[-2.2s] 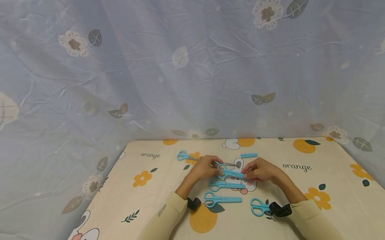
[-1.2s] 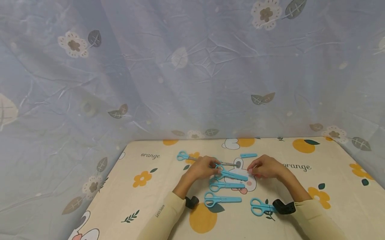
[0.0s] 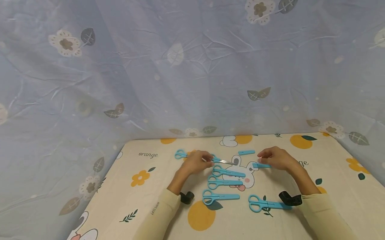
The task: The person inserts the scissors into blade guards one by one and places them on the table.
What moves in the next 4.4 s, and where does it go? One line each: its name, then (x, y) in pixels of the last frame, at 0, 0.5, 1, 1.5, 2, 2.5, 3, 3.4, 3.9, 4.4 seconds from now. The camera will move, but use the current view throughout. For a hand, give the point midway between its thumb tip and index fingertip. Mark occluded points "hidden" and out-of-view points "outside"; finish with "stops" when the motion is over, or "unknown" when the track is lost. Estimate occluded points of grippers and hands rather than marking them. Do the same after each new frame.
left hand: (213, 161) (212, 159) (212, 156) (216, 154) (216, 155) stops
right hand: (258, 159) (257, 159) (257, 163) (257, 159) (257, 161) (258, 166) stops

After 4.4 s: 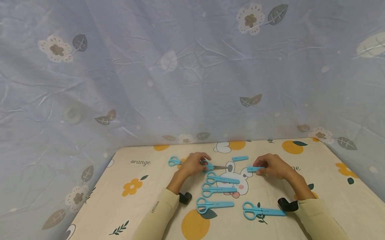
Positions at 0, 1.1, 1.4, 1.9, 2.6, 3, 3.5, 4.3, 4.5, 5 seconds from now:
blue-handled scissors: (213, 167) (212, 166) (210, 165) (211, 162) (214, 161) (213, 159) (211, 158) (208, 159) (206, 161) (205, 164)
blue blade guard: (255, 169) (253, 169) (252, 169) (249, 168) (246, 165) (248, 163) (248, 163) (246, 165) (246, 165) (242, 167)
left hand: (208, 164) (206, 162) (205, 160) (206, 158) (208, 158) (208, 156) (206, 154) (202, 155) (201, 156) (199, 160)
right hand: (254, 170) (252, 170) (251, 171) (248, 169) (246, 165) (247, 163) (248, 163) (247, 165) (246, 164) (243, 167)

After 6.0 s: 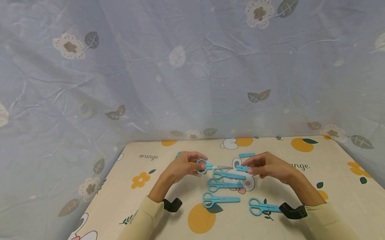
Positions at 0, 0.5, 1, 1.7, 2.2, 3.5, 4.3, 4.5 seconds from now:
blue blade guard: (243, 169) (242, 170) (241, 172) (242, 172) (241, 172) (236, 172) stops
left hand: (205, 163) (205, 164) (205, 166) (206, 166) (205, 165) (212, 165) stops
right hand: (244, 168) (243, 169) (242, 171) (243, 171) (242, 172) (237, 171) stops

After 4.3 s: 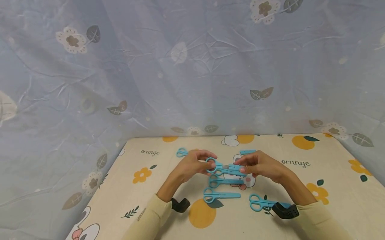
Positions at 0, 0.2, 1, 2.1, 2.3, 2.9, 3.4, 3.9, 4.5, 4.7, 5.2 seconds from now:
left hand: (215, 161) (215, 161) (218, 163) (220, 166) (220, 167) (221, 168) (222, 170) (221, 168) (217, 164) (215, 163) (208, 161)

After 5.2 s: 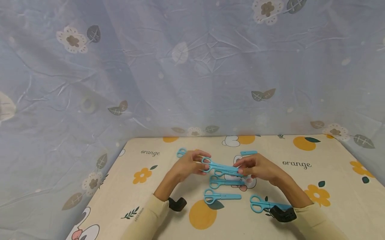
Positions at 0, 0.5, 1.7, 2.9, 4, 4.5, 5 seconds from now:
blue-handled scissors: (217, 166) (205, 162) (197, 165) (196, 169) stops
blue blade guard: (229, 169) (216, 164) (207, 167) (205, 171) stops
left hand: (209, 162) (198, 158) (189, 160) (190, 163) (184, 157) (182, 153) (182, 150)
right hand: (235, 168) (242, 167) (251, 167) (254, 168) (259, 161) (258, 156) (254, 151)

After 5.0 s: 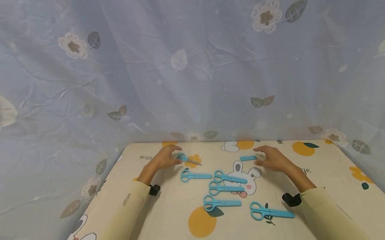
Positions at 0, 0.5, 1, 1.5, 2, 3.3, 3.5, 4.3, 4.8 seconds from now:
left hand: (182, 155) (184, 153) (184, 153) (185, 157) (184, 158) (184, 159) (186, 158) (189, 157) (189, 156)
right hand: (253, 156) (249, 154) (247, 155) (245, 157) (246, 159) (249, 159) (249, 159) (250, 161) (251, 164)

